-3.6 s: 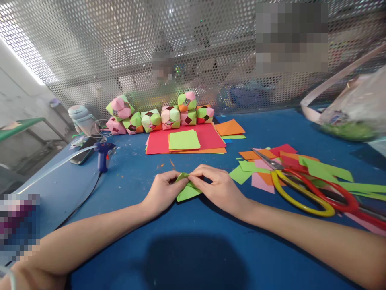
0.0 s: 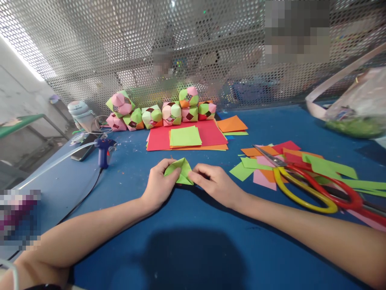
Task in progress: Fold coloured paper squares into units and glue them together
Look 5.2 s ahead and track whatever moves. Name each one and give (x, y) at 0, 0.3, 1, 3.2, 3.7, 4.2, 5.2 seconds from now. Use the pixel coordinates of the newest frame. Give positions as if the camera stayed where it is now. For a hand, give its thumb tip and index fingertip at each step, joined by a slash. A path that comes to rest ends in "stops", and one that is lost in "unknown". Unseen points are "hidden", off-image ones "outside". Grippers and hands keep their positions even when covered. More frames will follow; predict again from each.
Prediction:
folded green paper unit: (182, 171) (185, 172) (189, 185) (184, 173) (184, 173) (178, 169) (171, 160)
left hand: (181, 169)/(182, 167) (182, 172)/(184, 168) (187, 182)/(188, 180) (183, 171)/(183, 171) (184, 171)/(183, 171) (176, 168)/(180, 164) (158, 147)/(164, 150)
right hand: (189, 175)/(199, 183) (190, 177)/(201, 185) (189, 179)/(188, 179) unknown

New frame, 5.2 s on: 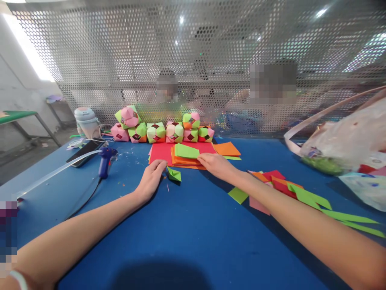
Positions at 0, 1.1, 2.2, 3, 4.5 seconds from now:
orange paper square: hidden (176, 156) (185, 154) (204, 210) (206, 221)
stack of green paper squares: (187, 151) (201, 159) stops
left hand: (166, 162)/(170, 166) (168, 170)/(172, 168) (160, 158)/(167, 158) (187, 202)/(198, 186) (190, 211)/(192, 209)
right hand: (199, 159)/(199, 163) (181, 161)/(181, 166) (203, 155)/(196, 153) (210, 200)/(206, 193) (219, 226)/(212, 223)

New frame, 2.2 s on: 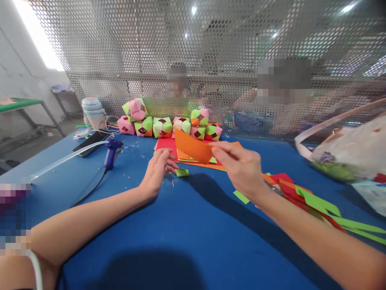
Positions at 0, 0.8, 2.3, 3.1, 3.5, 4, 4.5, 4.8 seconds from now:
orange paper square: (194, 148) (208, 205) (211, 216) stops
left hand: (167, 151)/(174, 152) (192, 197)/(204, 182) (195, 205)/(197, 204) (190, 198)/(197, 202) (189, 196)/(196, 202) (189, 196)/(196, 202) (189, 196)/(196, 201) (186, 194)/(197, 199)
right hand: (213, 150)/(206, 148) (215, 196)/(211, 189) (224, 222)/(217, 219) (226, 228)/(216, 228) (226, 232)/(218, 232) (228, 235)/(217, 236) (230, 240)/(221, 241) (234, 240)/(219, 238)

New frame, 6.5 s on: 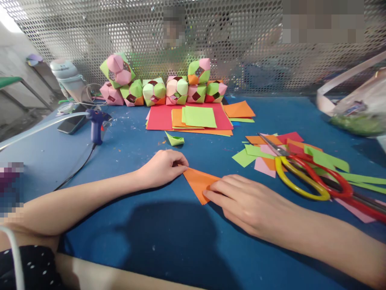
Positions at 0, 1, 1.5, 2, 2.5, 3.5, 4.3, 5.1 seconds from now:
left hand: (185, 167)/(188, 170) (184, 164)/(185, 169) (183, 163)/(186, 166) (183, 160)/(185, 163) (187, 166)/(193, 166) (195, 195)/(193, 196) (196, 192)/(189, 192) (196, 195)/(194, 191)
right hand: (221, 201)/(206, 199) (211, 197)/(205, 198) (215, 200)/(204, 201) (216, 203)/(214, 208) (215, 204)/(209, 203) (223, 191)/(205, 173) (239, 184)/(230, 170) (238, 177)/(227, 169)

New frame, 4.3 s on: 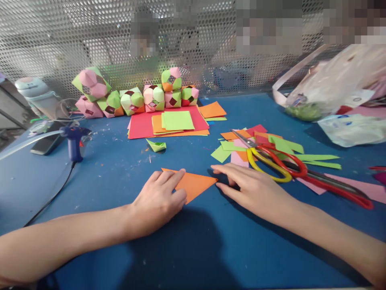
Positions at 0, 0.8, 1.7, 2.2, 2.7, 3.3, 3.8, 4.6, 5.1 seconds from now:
left hand: (182, 197)/(176, 198) (183, 200)/(181, 196) (174, 185)/(182, 182) (168, 173)/(176, 176) (195, 220)/(188, 194) (186, 204)/(169, 189) (175, 187)/(161, 185) (179, 190)/(167, 182) (161, 166)/(159, 171)
right hand: (220, 182)/(210, 170) (218, 176)/(208, 170) (209, 196)/(197, 198) (210, 198)/(196, 199) (209, 201)/(196, 199) (209, 201)/(194, 200) (209, 201)/(195, 199) (207, 199)/(192, 197) (206, 201)/(192, 198)

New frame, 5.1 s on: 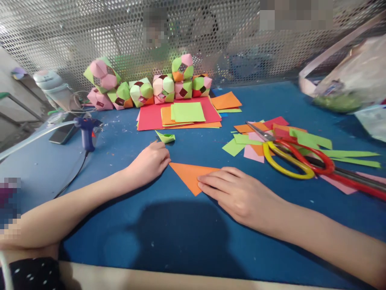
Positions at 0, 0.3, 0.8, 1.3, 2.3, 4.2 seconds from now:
orange paper square: (194, 176) (195, 176) (194, 177) (193, 177) (197, 175) (224, 134)
scissors with red and yellow handles: (285, 150) (285, 150) (285, 150) (285, 150) (285, 150) (298, 161)
left hand: (169, 157)/(167, 162) (200, 205)/(190, 184) (195, 194)/(177, 173) (202, 195)/(180, 179) (198, 192)/(183, 170) (225, 138)/(223, 132)
right hand: (213, 192)/(199, 189) (213, 194)/(198, 190) (213, 194)/(198, 189) (215, 189)/(198, 187) (239, 169)/(220, 159) (290, 156)/(269, 143)

